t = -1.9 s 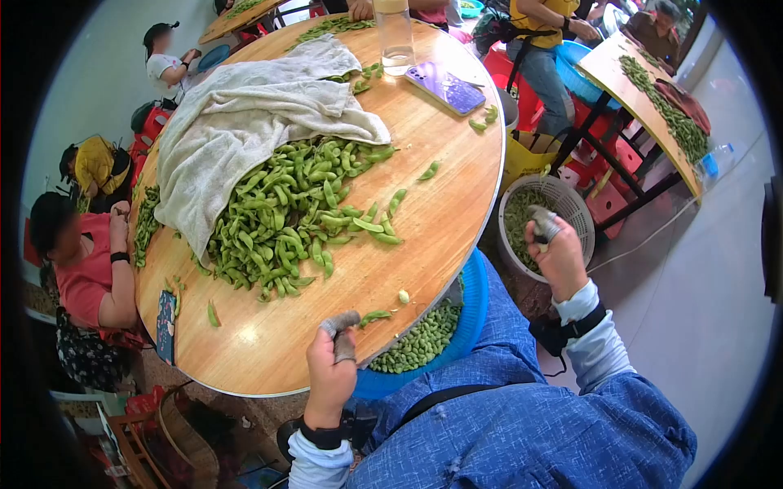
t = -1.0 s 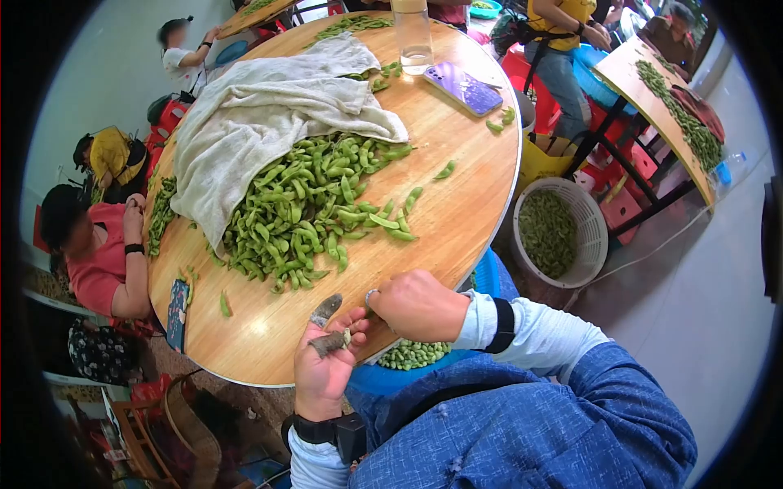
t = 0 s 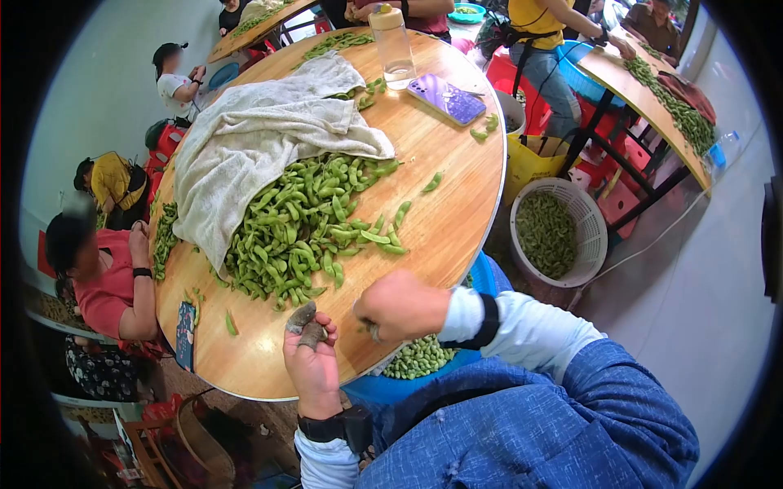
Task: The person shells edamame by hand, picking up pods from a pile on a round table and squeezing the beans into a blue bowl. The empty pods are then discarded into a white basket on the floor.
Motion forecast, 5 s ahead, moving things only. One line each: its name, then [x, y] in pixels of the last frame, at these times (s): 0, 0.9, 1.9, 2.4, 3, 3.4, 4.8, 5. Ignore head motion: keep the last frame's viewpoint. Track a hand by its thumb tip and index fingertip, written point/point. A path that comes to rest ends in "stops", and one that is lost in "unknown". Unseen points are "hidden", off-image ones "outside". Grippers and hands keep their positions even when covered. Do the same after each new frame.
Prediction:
handful of edamame pods: [391, 232] [395, 231] [353, 327] [353, 327] [379, 323] [375, 325] hidden hidden
left hand: [315, 323]/[309, 305] [395, 351]/[396, 330] [253, 443]/[258, 422] unknown
right hand: [380, 324]/[377, 317] [423, 231]/[418, 223] [393, 289]/[386, 278] [415, 298]/[408, 285] [416, 306]/[408, 292] [407, 311]/[398, 295] [376, 324]/[375, 324] [379, 322]/[377, 322]

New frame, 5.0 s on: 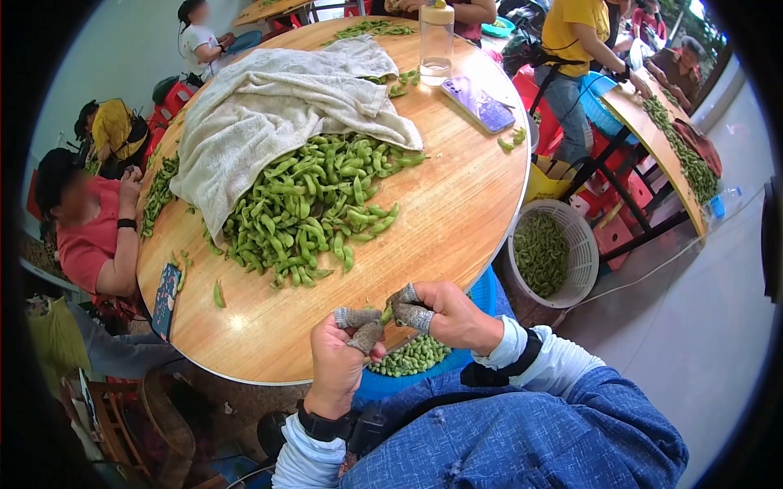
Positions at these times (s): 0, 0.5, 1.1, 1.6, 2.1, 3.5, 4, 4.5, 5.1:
green edamame pod: [387, 314] [384, 321] [369, 331] [373, 333] [374, 333] [362, 325] [378, 336] [374, 328] [443, 276]
left hand: [378, 324]/[373, 315] [387, 330]/[375, 321] [386, 335]/[377, 328] [367, 333]/[376, 332] [366, 335]/[368, 315] [364, 329]/[365, 298] [380, 344]/[371, 303] [382, 335]/[367, 309] [351, 349]/[355, 327]
right hand: [397, 313]/[392, 314] [392, 319]/[386, 319] [388, 332]/[378, 329] [396, 344]/[390, 335] [391, 332]/[383, 326] [418, 333]/[406, 320] [397, 330]/[387, 322] [390, 326]/[390, 316] [440, 287]/[437, 280]

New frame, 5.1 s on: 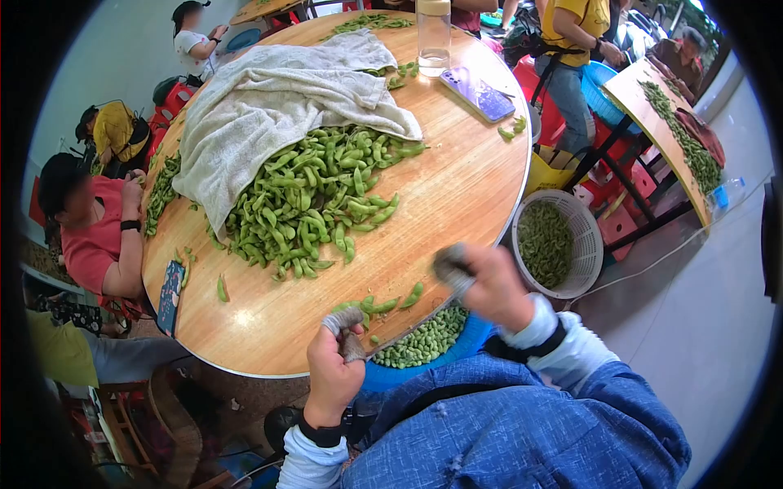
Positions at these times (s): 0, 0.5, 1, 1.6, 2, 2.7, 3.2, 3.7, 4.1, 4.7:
green edamame pod: [443, 264] [550, 218] hidden hidden hidden hidden hidden hidden hidden hidden
green edamame pod: [385, 306] [391, 304] [375, 292] [388, 303] [396, 310] [394, 303] [398, 302] [391, 306] [396, 306] [372, 315]
left hand: [352, 339]/[356, 317] [385, 320]/[383, 303] [385, 300]/[364, 277] [388, 332]/[386, 310] [395, 333]/[400, 324] [385, 335]/[387, 313] [404, 335]/[384, 316] [389, 328]/[389, 318] [398, 328]/[394, 316] [365, 324]/[375, 317]
right hand: [441, 275]/[438, 269] [552, 229]/[548, 220] [403, 318]/[387, 278] [427, 320]/[419, 313] [419, 316]/[406, 308] [406, 308]/[395, 308] [408, 310]/[403, 316] [404, 311]/[394, 315] [405, 317]/[396, 316] [390, 328]/[384, 318]

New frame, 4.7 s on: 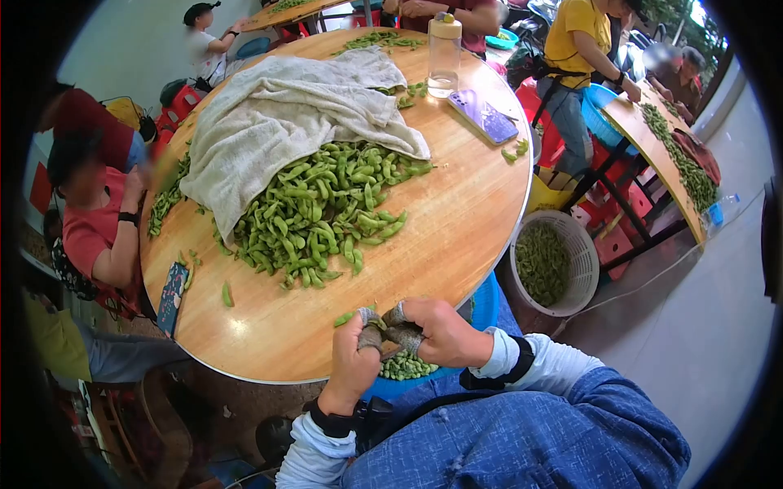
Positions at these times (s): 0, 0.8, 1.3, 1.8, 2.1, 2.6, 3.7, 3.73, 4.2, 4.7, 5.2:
green edamame pod: [380, 324] [388, 323] [383, 328] [561, 236] hidden hidden hidden hidden hidden hidden hidden
green edamame pod: hidden hidden hidden [421, 304] [422, 307] [423, 311] [397, 320] [398, 320] [402, 323] stops
left hand: [372, 332]/[382, 326] [389, 339]/[380, 321] [377, 335]/[381, 319] [418, 321]/[408, 307] [419, 309]/[409, 303] [419, 324]/[416, 305] [408, 341]/[391, 331] [408, 341]/[390, 331] [386, 348]/[389, 339] [390, 348]/[392, 345] [396, 348]/[396, 340]
right hand: [399, 336]/[393, 326] [404, 324]/[400, 317] [392, 336]/[387, 321] [566, 229]/[561, 224] [502, 272]/[496, 270] [421, 327]/[409, 316] [419, 325]/[407, 320] [418, 326]/[407, 322] stops

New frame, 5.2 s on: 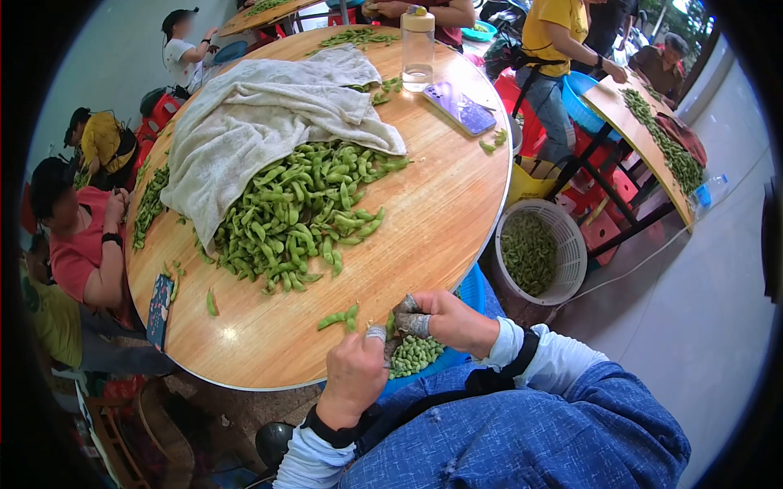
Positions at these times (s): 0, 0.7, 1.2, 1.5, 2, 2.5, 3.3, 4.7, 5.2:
green edamame pod: [390, 325] [389, 322] [383, 334] [369, 345] [376, 335] [383, 322] [455, 263] hidden hidden
empty edamame husk: hidden hidden hidden hidden hidden hidden [351, 322] [351, 322] [384, 306]
left hand: [380, 348]/[380, 340] [379, 327]/[386, 333] [377, 335]/[384, 330] [383, 339]/[375, 322] [375, 337]/[370, 323] [383, 330]/[375, 309] [325, 336]/[322, 316] [338, 319]/[327, 308] [350, 318]/[341, 306]
right hand: [398, 327]/[387, 327] [401, 323]/[394, 324] [393, 329]/[394, 332] [396, 329]/[395, 332] [388, 343]/[384, 342] [393, 339]/[384, 332] [473, 252]/[462, 258] [390, 317]/[381, 299] [394, 302]/[385, 297]

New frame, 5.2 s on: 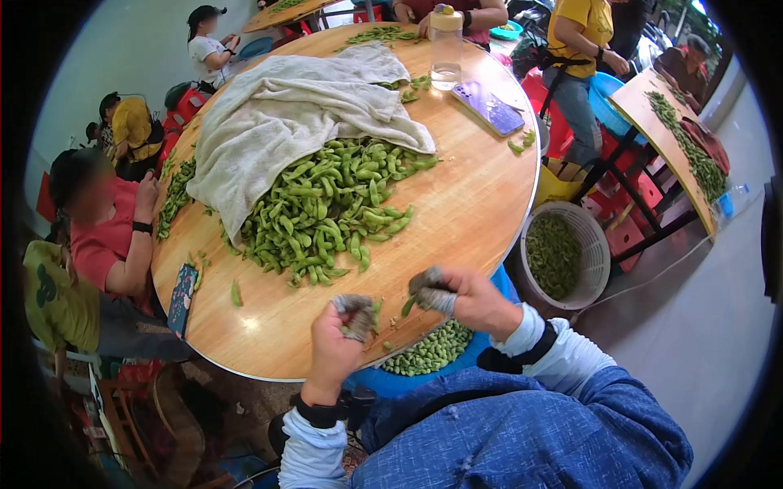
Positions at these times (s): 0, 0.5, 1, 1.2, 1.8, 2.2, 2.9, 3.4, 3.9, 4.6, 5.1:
green edamame pod: [372, 308] [380, 303] [382, 303] [396, 311] [409, 311] [415, 314] [419, 316] [419, 314] [412, 324] [401, 318] [392, 324]
left hand: [375, 314]/[367, 301] [379, 308]/[367, 301] [371, 300]/[366, 284] [376, 315]/[373, 299] [403, 336]/[408, 327] [410, 337]/[411, 328] [420, 335]/[416, 331] [414, 329]/[401, 325] [385, 315]/[397, 322] [411, 333]/[407, 322] [406, 338]/[405, 327]
right hand: [420, 300]/[411, 295] [509, 255]/[504, 239] [395, 326]/[383, 311] [412, 317]/[402, 304] [421, 319]/[413, 312] [419, 323]/[412, 323] [422, 321]/[415, 323] [416, 318]/[410, 320] [418, 324]/[407, 320] [417, 312]/[411, 316] [411, 313]/[405, 316]

